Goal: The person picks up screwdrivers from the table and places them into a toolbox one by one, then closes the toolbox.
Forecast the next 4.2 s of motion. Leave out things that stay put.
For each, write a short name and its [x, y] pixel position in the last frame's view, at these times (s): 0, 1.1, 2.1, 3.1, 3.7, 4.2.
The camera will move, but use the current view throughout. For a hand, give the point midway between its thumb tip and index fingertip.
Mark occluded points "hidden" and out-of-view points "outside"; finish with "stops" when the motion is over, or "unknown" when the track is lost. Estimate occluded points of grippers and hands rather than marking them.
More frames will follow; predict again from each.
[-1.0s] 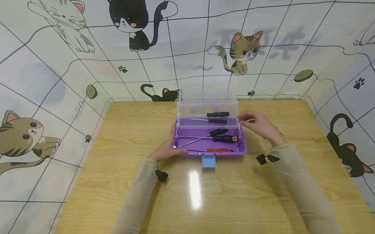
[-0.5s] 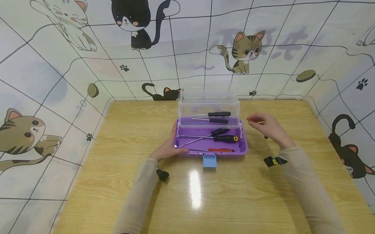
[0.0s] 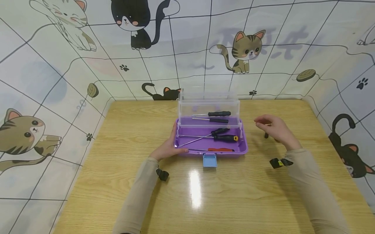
stubby green-handled screwdriver: hidden [277, 136] [277, 130] [275, 132] [276, 131] [276, 127]
right hand: [258, 122] [272, 125] [279, 129] [277, 132] [278, 130] [278, 127]

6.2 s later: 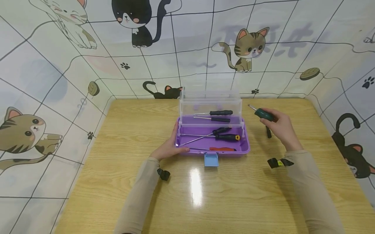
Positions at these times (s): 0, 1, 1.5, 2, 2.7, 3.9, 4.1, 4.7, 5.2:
stubby green-handled screwdriver: [262, 113] [246, 105] [242, 104] [235, 103] [223, 96] [214, 97] stops
right hand: [264, 113] [248, 105] [243, 104] [238, 103] [226, 96] [219, 94] [223, 92] [234, 93] [242, 94]

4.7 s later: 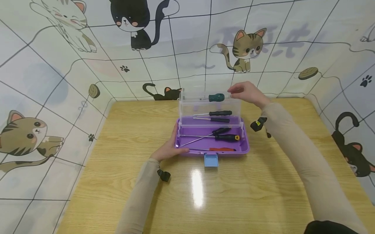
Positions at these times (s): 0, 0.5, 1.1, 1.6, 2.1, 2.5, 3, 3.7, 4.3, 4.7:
right hand: [232, 94] [240, 94] [248, 100] [250, 105] [254, 109] [258, 113] [261, 118] [270, 122] [271, 127] [269, 130]

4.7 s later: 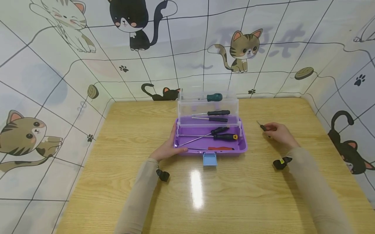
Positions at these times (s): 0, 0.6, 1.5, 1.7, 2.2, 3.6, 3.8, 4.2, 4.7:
small black screwdriver: [262, 127] [262, 126] [260, 120] [259, 118] [257, 112] [242, 92] [240, 90] [238, 88] [234, 84]
right hand: [266, 129] [267, 128] [265, 122] [264, 120] [263, 115] [248, 94] [245, 92] [244, 89] [239, 85]

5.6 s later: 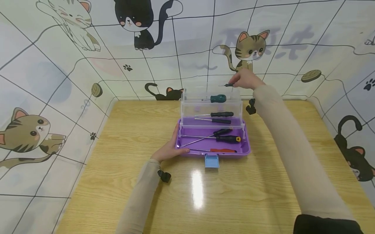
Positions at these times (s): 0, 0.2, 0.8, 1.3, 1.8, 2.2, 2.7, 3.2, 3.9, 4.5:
small black screwdriver: [227, 85] [224, 86] [218, 93] stops
right hand: [234, 84] [231, 85] [228, 85] [239, 84] [247, 89] [249, 94] [244, 101] [241, 104] stops

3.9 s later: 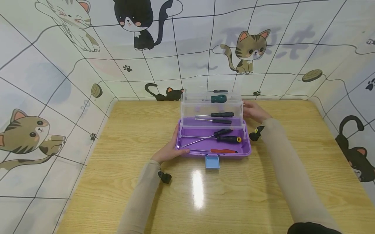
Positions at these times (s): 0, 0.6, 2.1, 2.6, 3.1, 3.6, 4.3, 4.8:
right hand: [241, 104] [242, 104] [252, 88] [253, 90] [253, 86] [252, 91] [254, 97] [254, 100]

